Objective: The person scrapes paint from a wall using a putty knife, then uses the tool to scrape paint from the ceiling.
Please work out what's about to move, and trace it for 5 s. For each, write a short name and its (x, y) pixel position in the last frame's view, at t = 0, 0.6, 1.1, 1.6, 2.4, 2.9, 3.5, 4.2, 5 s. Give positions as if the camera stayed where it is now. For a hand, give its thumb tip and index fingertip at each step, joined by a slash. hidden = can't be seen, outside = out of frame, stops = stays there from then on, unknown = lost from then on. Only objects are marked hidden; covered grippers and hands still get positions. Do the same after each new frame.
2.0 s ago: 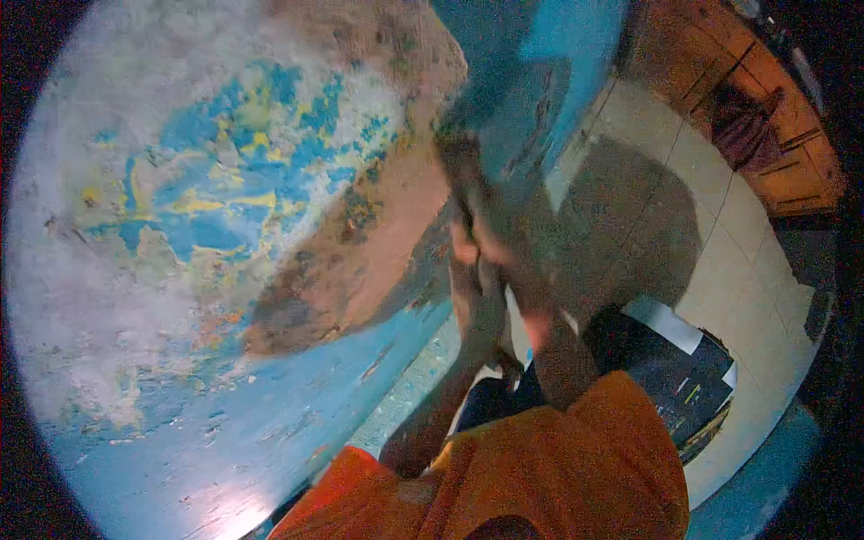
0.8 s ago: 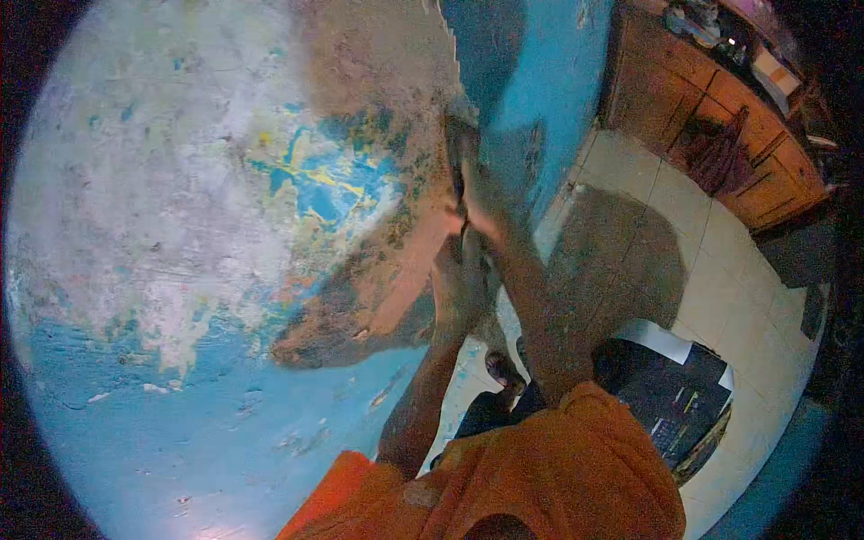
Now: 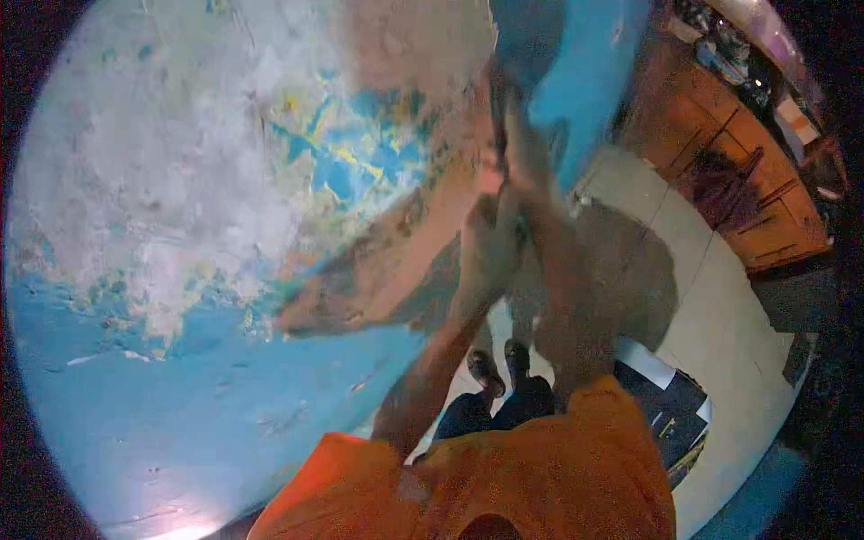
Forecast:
wide metal putty knife with dark handle: (501, 138) (484, 134) (501, 42) (453, 43) outside outside outside outside hidden
left hand: (517, 204)/(507, 202) (504, 203)/(509, 207) (547, 131)/(552, 133) (491, 111)/(498, 114) (481, 106)/(464, 92) outside outside outside unknown
right hand: (492, 153)/(492, 154) (481, 86)/(466, 134) (502, 25)/(482, 61) outside outside outside unknown

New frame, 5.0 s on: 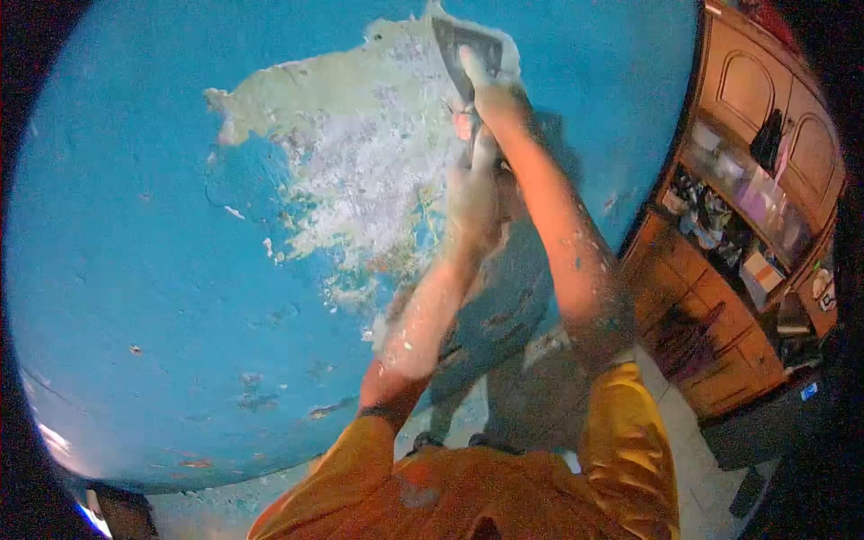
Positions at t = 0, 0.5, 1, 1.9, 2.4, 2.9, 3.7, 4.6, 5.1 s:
wide metal putty knife with dark handle: (474, 81) (484, 62) (535, 214) (508, 204) (509, 208) (505, 231) (512, 206) (512, 194) (508, 211)
left hand: (493, 127)/(523, 143) (511, 106)/(501, 123) (493, 282)/(489, 272) (520, 209)/(523, 227) (525, 213)/(518, 212) (526, 221)/(524, 219) (526, 185)/(537, 205) (532, 175)/(533, 195) (515, 195)/(527, 213)
right hand: (460, 59)/(480, 65) (481, 57)/(461, 86) (513, 254)/(532, 246) (514, 242)/(519, 223) (524, 256)/(528, 242) (532, 266)/(535, 251) (529, 259)/(533, 247) stops

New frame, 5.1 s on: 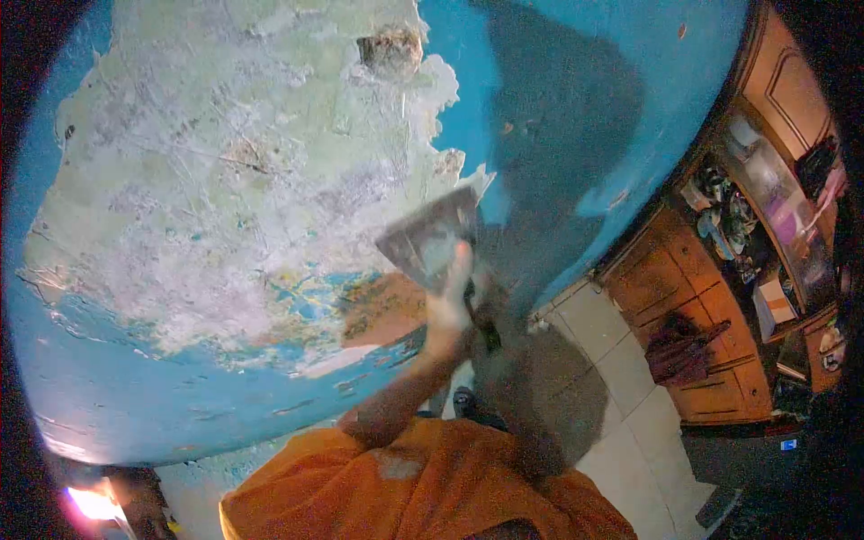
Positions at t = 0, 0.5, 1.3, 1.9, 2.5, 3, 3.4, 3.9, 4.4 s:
wide metal putty knife with dark handle: (448, 258) (438, 239) (441, 233) (432, 211) (428, 235) (432, 248) (442, 196) (439, 211) (453, 146)
left hand: (455, 243)/(474, 268) (450, 226)/(467, 244) (448, 220)/(472, 237) (435, 207)/(465, 236) (435, 220)/(456, 233) (435, 225)/(461, 232) (448, 193)/(476, 212) (453, 187)/(480, 181) (461, 122)/(490, 121)
right hand: (477, 323)/(489, 302) (466, 307)/(478, 288) (471, 309)/(481, 290) (461, 304)/(471, 282) (459, 318)/(473, 295) (480, 309)/(494, 286) (476, 302)/(498, 276) (486, 292)/(498, 270) (514, 254)/(538, 233)

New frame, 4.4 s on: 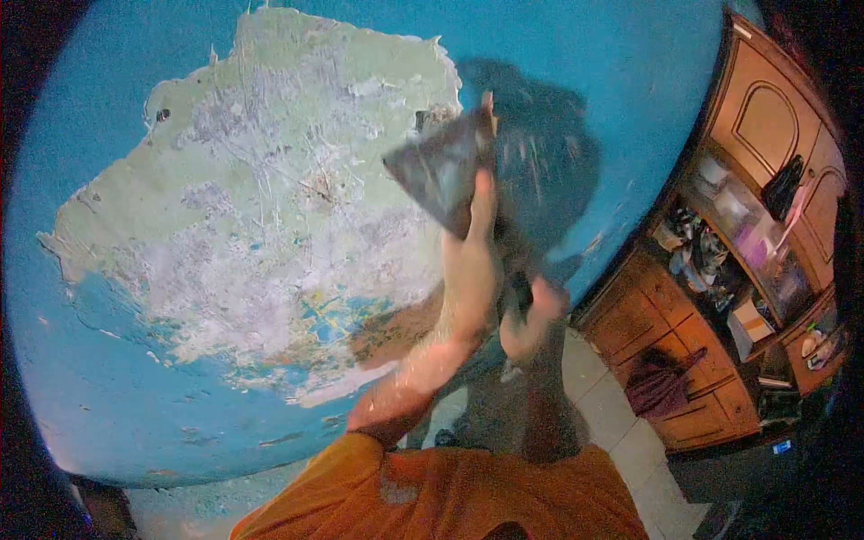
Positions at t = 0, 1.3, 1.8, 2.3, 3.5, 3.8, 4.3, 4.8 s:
wide metal putty knife with dark handle: (466, 196) (496, 139) (468, 219) (460, 190) (441, 205) (386, 331) (382, 426) (405, 359)
left hand: (479, 179)/(495, 177) (516, 118)/(535, 154) (484, 202)/(491, 193) (476, 181)/(499, 207) (459, 205)/(484, 218) (375, 320)/(412, 331) (374, 458)/(376, 464) (383, 390)/(387, 397)
right hand: (509, 282)/(527, 265) (533, 233)/(537, 223) (524, 291)/(530, 268) (507, 280)/(505, 263) (476, 296)/(484, 279) (461, 408)/(432, 401) (376, 410)/(368, 404) (399, 369)/(424, 350)

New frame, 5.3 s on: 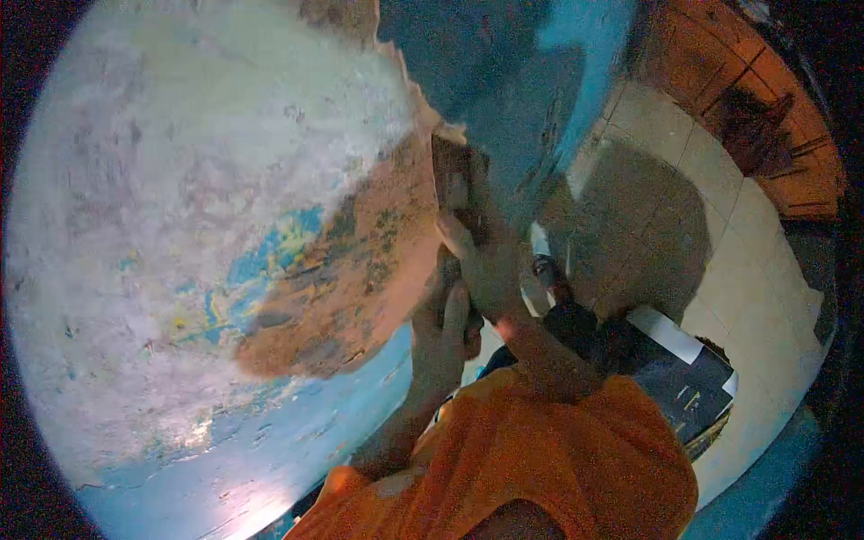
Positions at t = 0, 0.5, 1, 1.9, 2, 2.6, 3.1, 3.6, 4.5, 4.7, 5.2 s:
wide metal putty knife with dark handle: (458, 213) (466, 186) (450, 217) (443, 204) (445, 203) (458, 160) (445, 182) (446, 202) (429, 194) (440, 143) (438, 156)
left hand: (467, 281)/(453, 244) (472, 262)/(483, 272) (473, 294)/(484, 303) (460, 282)/(476, 307) (463, 277)/(481, 303) (473, 266)/(482, 288) (457, 258)/(472, 288) (476, 284)/(479, 291) (459, 264)/(473, 290) (486, 249)/(489, 247) (470, 258)/(479, 271)
right hand: (442, 212)/(474, 149) (452, 183)/(475, 128) (448, 224)/(467, 168) (434, 218)/(455, 153) (430, 221)/(440, 159) (443, 182)/(452, 135) (433, 196)/(453, 122) (442, 185)/(452, 142) (407, 155)/(436, 93) (426, 137)/(436, 98) (427, 129)/(431, 113)

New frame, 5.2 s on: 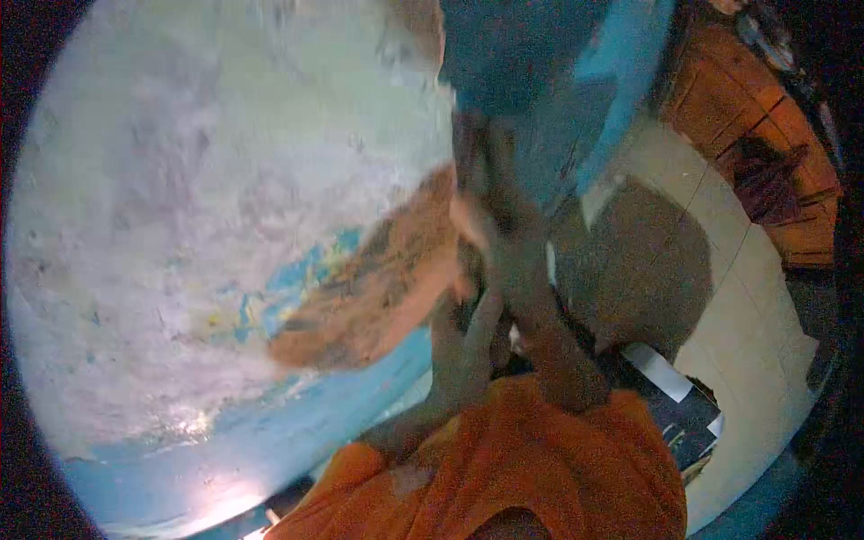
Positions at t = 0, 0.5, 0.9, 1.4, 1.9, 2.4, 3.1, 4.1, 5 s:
wide metal putty knife with dark handle: (474, 192) (458, 265) (479, 228) (480, 266) (474, 272) (463, 296) (465, 284) (454, 291) (438, 329)
left hand: (489, 289)/(495, 301) (476, 333)/(486, 345) (488, 298)/(475, 274) (501, 328)/(498, 334) (483, 320)/(489, 322) (480, 335)/(473, 321) (478, 333)/(455, 316) (477, 324)/(473, 313) (477, 375)/(475, 342)
right hand: (472, 170)/(472, 148) (449, 260)/(458, 214) (463, 231)/(467, 196) (472, 274)/(468, 240) (469, 270)/(469, 235) (459, 296)/(468, 261) (465, 288)/(462, 255) (456, 280)/(456, 260) (477, 380)/(476, 356)

